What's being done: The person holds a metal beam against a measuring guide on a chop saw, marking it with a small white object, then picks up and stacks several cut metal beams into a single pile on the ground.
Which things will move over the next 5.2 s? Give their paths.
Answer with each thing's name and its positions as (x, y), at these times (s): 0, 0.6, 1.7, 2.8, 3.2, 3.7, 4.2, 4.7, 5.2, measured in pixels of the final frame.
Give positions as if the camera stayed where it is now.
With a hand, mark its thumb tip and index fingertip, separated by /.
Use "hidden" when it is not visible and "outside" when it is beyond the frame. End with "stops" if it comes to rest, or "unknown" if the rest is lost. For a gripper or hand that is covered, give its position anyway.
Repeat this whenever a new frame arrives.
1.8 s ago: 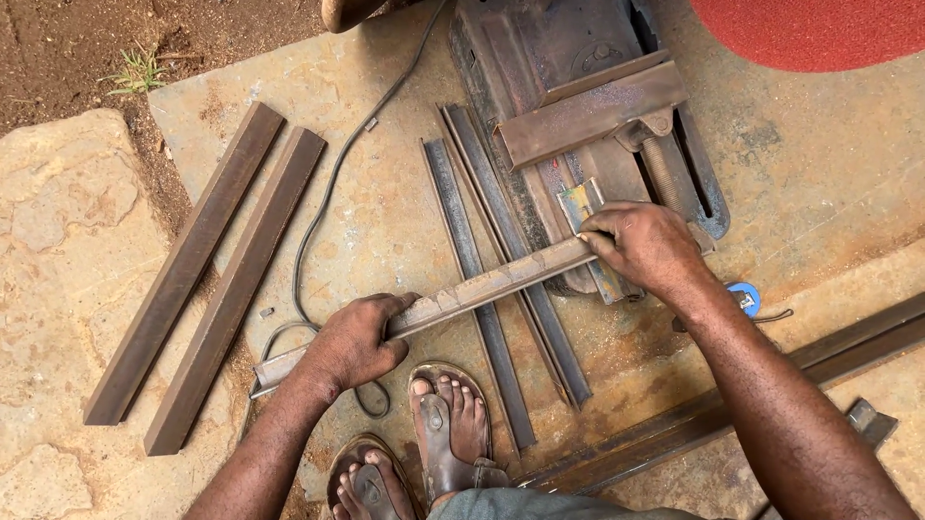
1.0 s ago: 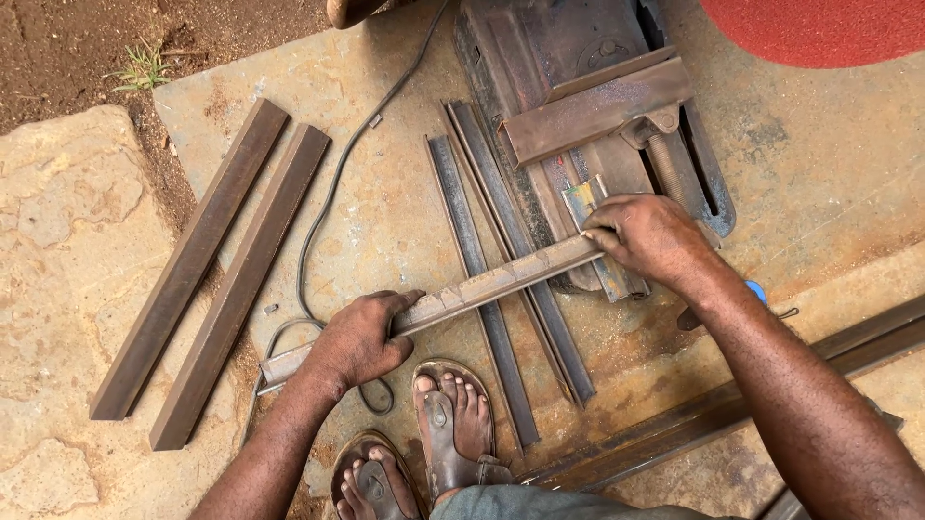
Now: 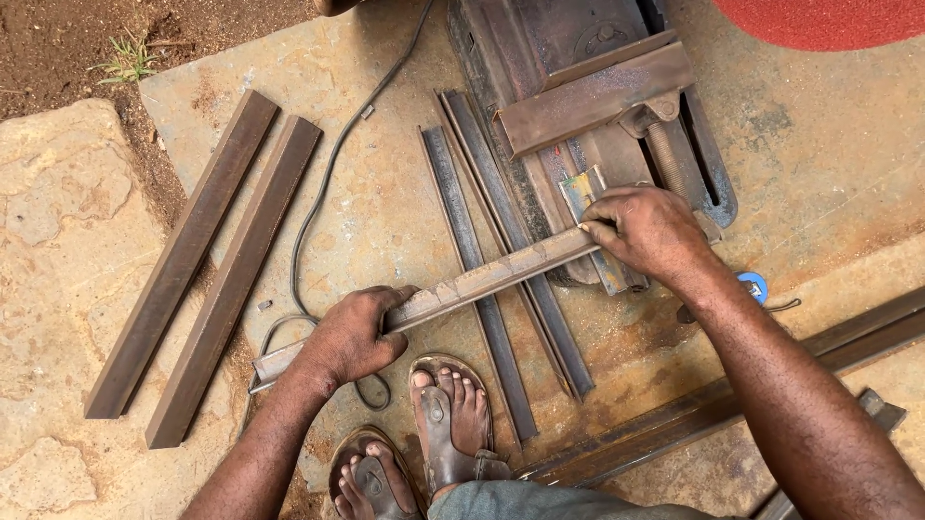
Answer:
rusty angle iron beam: (431, 302) (461, 290) (450, 290) (456, 283) (454, 283) (448, 286) (443, 287) (492, 304) (494, 285)
small white chalk piece: (582, 225) (713, 194) (647, 267) hidden hidden (601, 236) (659, 236) (676, 238) (670, 242)
left hand: (395, 342)/(410, 294) (384, 345)/(398, 294) (454, 260)/(458, 266) (462, 255)/(467, 262) (462, 255)/(465, 266) (461, 255)/(463, 268) (455, 260)/(460, 270) (481, 287)/(481, 311) (495, 271)/(480, 300)
right hand: (586, 232)/(590, 218) (732, 207)/(727, 191) (655, 277)/(650, 260) (592, 250)/(602, 242) (593, 248)/(602, 241) (602, 240)/(610, 237) (669, 249)/(670, 238) (685, 250)/(688, 242) (677, 257)/(680, 248)

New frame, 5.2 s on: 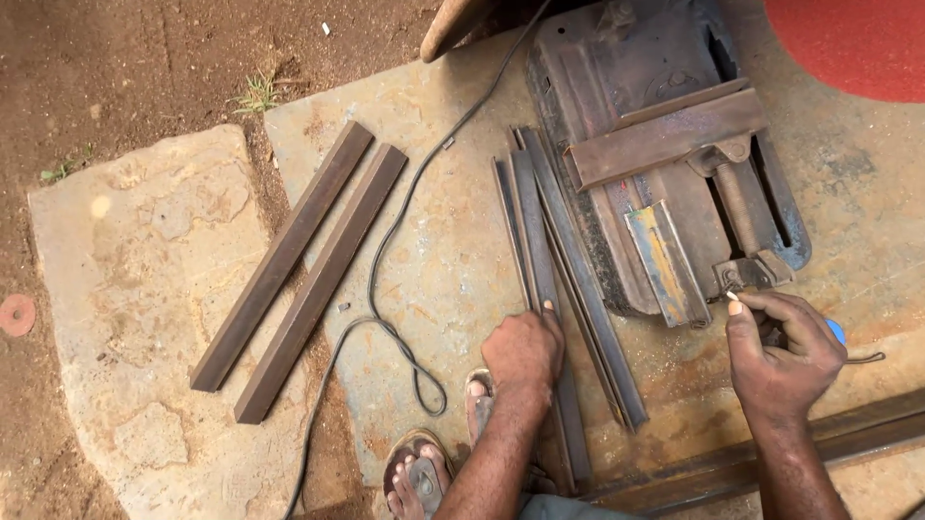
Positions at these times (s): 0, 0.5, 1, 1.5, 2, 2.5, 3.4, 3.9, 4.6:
rusty angle iron beam: (321, 285) (321, 285) (333, 285) (286, 268) (496, 345) (496, 336) (491, 339) (525, 311) (486, 320)
small white chalk piece: (731, 295) (697, 289) (719, 303) (711, 298) (753, 296) (709, 273) (649, 282) (777, 257) (732, 292)
left hand: (553, 310)/(536, 338) (543, 312)/(530, 335) (367, 303)/(317, 283) (302, 323)/(260, 318) (471, 380)/(486, 327) (497, 371)/(492, 326) (498, 371)/(496, 326) (478, 355)/(483, 312) (494, 299)/(498, 300)
right hand: (739, 311)/(742, 301) (706, 300)/(712, 294) (725, 311)/(732, 305) (716, 305)/(724, 291) (763, 307)/(769, 293) (720, 284)/(717, 268) (656, 293)/(657, 278) (787, 267)/(783, 251) (743, 304)/(738, 288)

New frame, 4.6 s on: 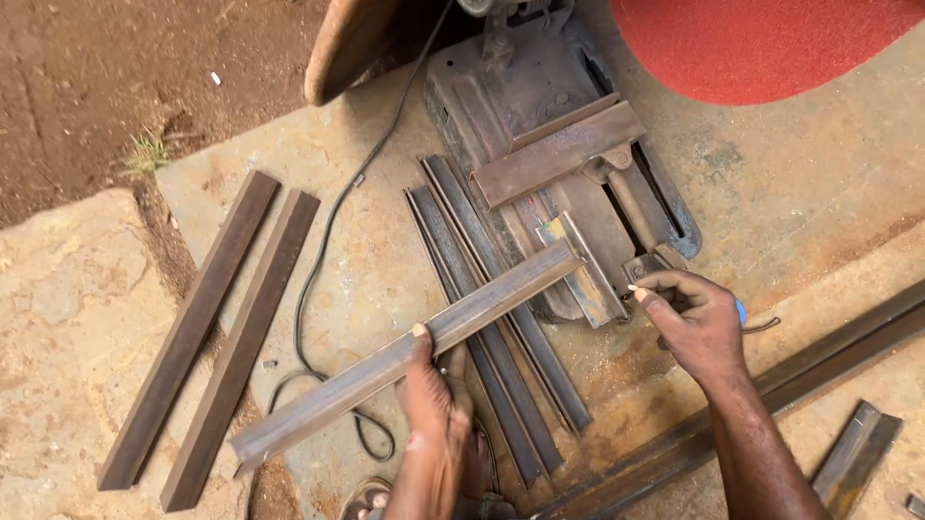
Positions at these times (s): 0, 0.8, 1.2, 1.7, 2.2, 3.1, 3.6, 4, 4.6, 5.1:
rusty angle iron beam: (410, 354) (434, 343) (429, 343) (431, 344) (415, 346) (491, 309) (451, 334) (463, 353) (470, 361) (470, 361)
rusty angle iron beam: (240, 350) (240, 350) (240, 350) (240, 350) (240, 350) (240, 350) (240, 350) (240, 350) (245, 343) (377, 346)
small white chalk piece: (633, 287) (575, 298) (590, 291) (610, 282) (634, 271) (618, 285) (591, 296) (581, 299) (594, 298) (643, 275)
left hand: (419, 329)/(425, 329) (440, 328)/(451, 328) (439, 326)/(447, 329) (439, 327)/(446, 332) (432, 331)/(452, 336) (472, 296)/(470, 305) (420, 310)/(420, 333) (441, 323)/(424, 340) (252, 374)/(217, 356) (369, 372)/(368, 352)
right hand: (644, 297)/(637, 283) (581, 307)/(587, 301) (572, 303)/(581, 295) (574, 298)/(580, 292) (639, 276)/(646, 270) (629, 297)/(633, 289) (603, 313)/(607, 296) (588, 308)/(592, 291) (603, 311)/(606, 293) (650, 284)/(652, 270)

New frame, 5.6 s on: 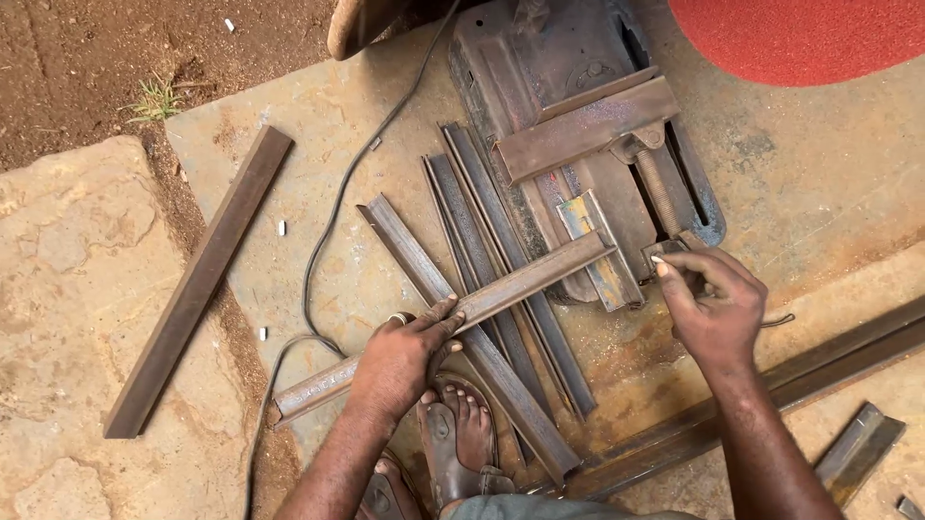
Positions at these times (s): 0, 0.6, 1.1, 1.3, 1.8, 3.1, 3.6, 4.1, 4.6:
rusty angle iron beam: (445, 324) (443, 323) (440, 322) (439, 322) (441, 320) (448, 304) stops
small white chalk piece: (656, 260) (596, 234) (578, 245) (576, 248) (604, 224) (670, 271) (645, 279) (610, 268) (591, 266)
left hand: (449, 365)/(457, 320) (453, 350)/(459, 321) (447, 351)/(457, 321) (451, 349)/(457, 320) (443, 352)/(455, 323) (447, 292)/(438, 288) (446, 301)/(426, 300) stops
right hand: (665, 268)/(665, 255) (604, 241)/(603, 235) (585, 254)/(586, 240) (581, 254)/(582, 238) (612, 234)/(609, 221) (682, 280)/(677, 268) (657, 290)/(652, 273) (622, 273)/(621, 265) (592, 280)/(602, 269)

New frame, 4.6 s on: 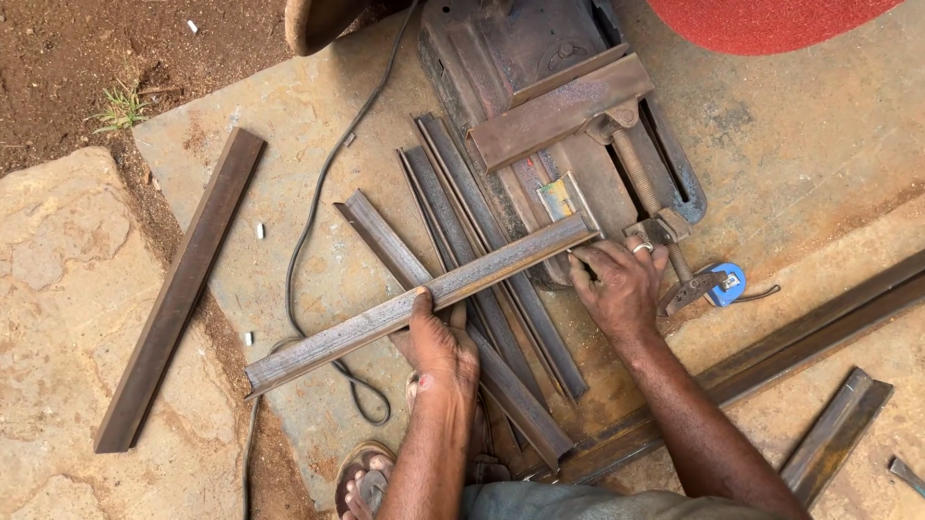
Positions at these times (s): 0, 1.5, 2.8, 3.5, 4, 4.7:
rusty angle iron beam: (423, 302) (435, 313) (465, 332) stops
rusty angle iron beam: (181, 290) (181, 290) (159, 285) (443, 317) (435, 315) (432, 315)
small white chalk piece: (571, 253) (586, 273) (532, 311) (669, 248) (636, 237) (567, 238)
left hand: (425, 295)/(408, 298) (407, 293)/(370, 299) (179, 318)/(123, 291) (428, 358)/(451, 295) (449, 335)/(444, 291) (449, 337)/(440, 294)
right hand: (573, 266)/(582, 255) (597, 283)/(599, 269) (542, 320)/(540, 301) (680, 255)/(680, 246) (646, 244)/(645, 230) (573, 243)/(575, 230)

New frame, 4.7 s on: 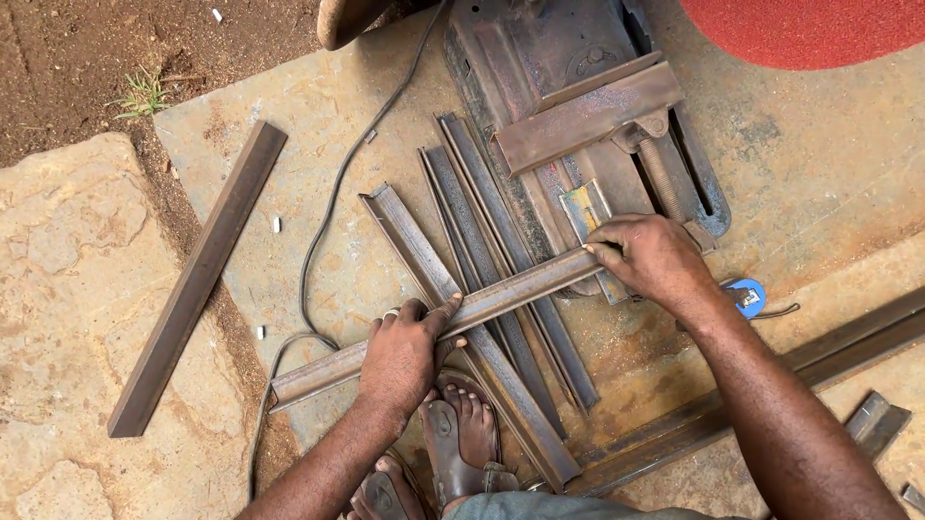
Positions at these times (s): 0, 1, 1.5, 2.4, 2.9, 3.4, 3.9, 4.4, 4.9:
rusty angle iron beam: (445, 321) (389, 223) (406, 302) (437, 292) (442, 290) (443, 293) (437, 292) (452, 299) (457, 326)
small white chalk piece: (585, 247) (692, 257) (677, 253) (614, 264) (592, 253) (587, 254) (645, 241) (627, 276) (567, 302)
left hand: (460, 343)/(453, 297) (407, 317)/(404, 221) (390, 283)/(407, 278) (434, 287)/(443, 288) (437, 285)/(446, 286) (438, 286)/(450, 290) (435, 285)/(445, 288) (422, 278)/(409, 276) (454, 303)/(415, 286)
right hand: (591, 252)/(594, 238) (709, 263)/(708, 251) (689, 266)/(682, 258) (628, 270)/(626, 253) (600, 265)/(606, 258) (590, 264)/(599, 257) (648, 249)/(656, 246) (639, 287)/(645, 274) (579, 313)/(578, 300)

